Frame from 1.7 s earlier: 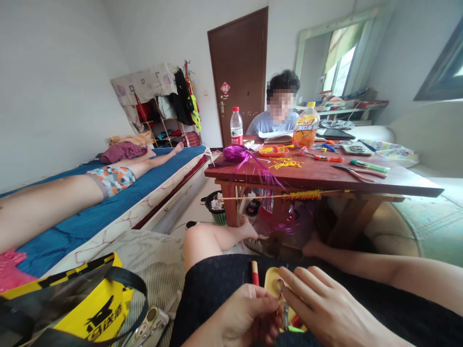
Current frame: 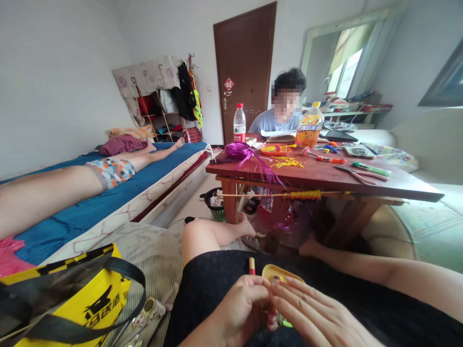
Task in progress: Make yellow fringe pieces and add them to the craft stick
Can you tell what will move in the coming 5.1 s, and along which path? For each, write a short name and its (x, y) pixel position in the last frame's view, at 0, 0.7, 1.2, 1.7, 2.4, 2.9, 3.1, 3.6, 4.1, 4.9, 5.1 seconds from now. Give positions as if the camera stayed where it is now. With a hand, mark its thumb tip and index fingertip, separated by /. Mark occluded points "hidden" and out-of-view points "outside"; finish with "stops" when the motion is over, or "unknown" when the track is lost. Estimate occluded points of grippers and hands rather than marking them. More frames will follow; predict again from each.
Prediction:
thin wire fringe piece: (281, 286) (276, 289) (278, 287) (276, 289) (278, 283) (280, 278) (280, 277) (281, 277) (283, 277) (281, 274) (280, 273)
left hand: (278, 297)/(277, 298) (283, 300)/(283, 311) (282, 296)/(282, 299) (280, 300)/(285, 299) (279, 293)/(289, 301) (284, 278)/(279, 283) (286, 283)/(284, 294) (282, 282)/(286, 293) (280, 289)/(293, 294) (291, 277)/(284, 281) (285, 282)/(290, 293)
right hand: (303, 330)/(273, 305) (288, 293)/(276, 298) (280, 282)/(269, 286) (280, 285)/(267, 285) (269, 263)/(269, 275) (302, 305)/(284, 301) (284, 277)/(279, 289) (277, 268)/(280, 282) (276, 266)/(280, 278) (308, 304)/(283, 295) (281, 271)/(282, 286)

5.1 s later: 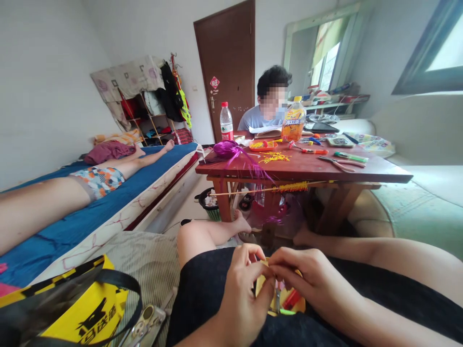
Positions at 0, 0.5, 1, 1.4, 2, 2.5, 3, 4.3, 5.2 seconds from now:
thin wire fringe piece: (268, 267) (270, 269) (273, 270) (275, 272) hidden hidden (274, 278) hidden hidden
left hand: (273, 275)/(279, 285) (277, 273)/(275, 283) (270, 286)/(281, 289) (279, 276)/(272, 281) (273, 286)/(283, 293) (280, 279)/(282, 292) (281, 282)/(274, 291) (272, 295)/(284, 301) (266, 273)/(271, 271)
right hand: (269, 265)/(271, 279) (281, 272)/(267, 272) (263, 263)/(272, 276) (295, 295)/(270, 291) (266, 254)/(273, 270) (279, 266)/(276, 281) (288, 289)/(268, 289) (267, 266)/(272, 279) (278, 272)/(265, 274)

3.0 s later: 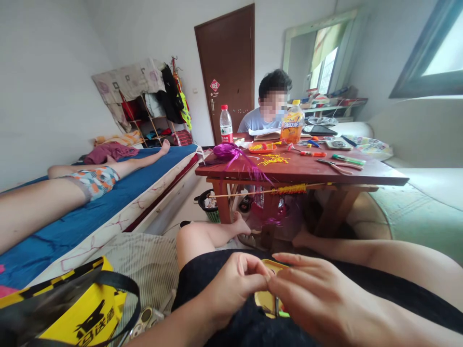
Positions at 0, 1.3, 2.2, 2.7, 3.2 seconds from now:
left hand: (279, 284)/(272, 293) (271, 296)/(282, 303) (265, 275)/(270, 273) (264, 281)/(269, 281) (263, 284)/(268, 291)
right hand: (286, 290)/(266, 291) (266, 267)/(270, 281) (277, 274)/(264, 277) (272, 284)/(276, 293) (266, 287)/(276, 295)

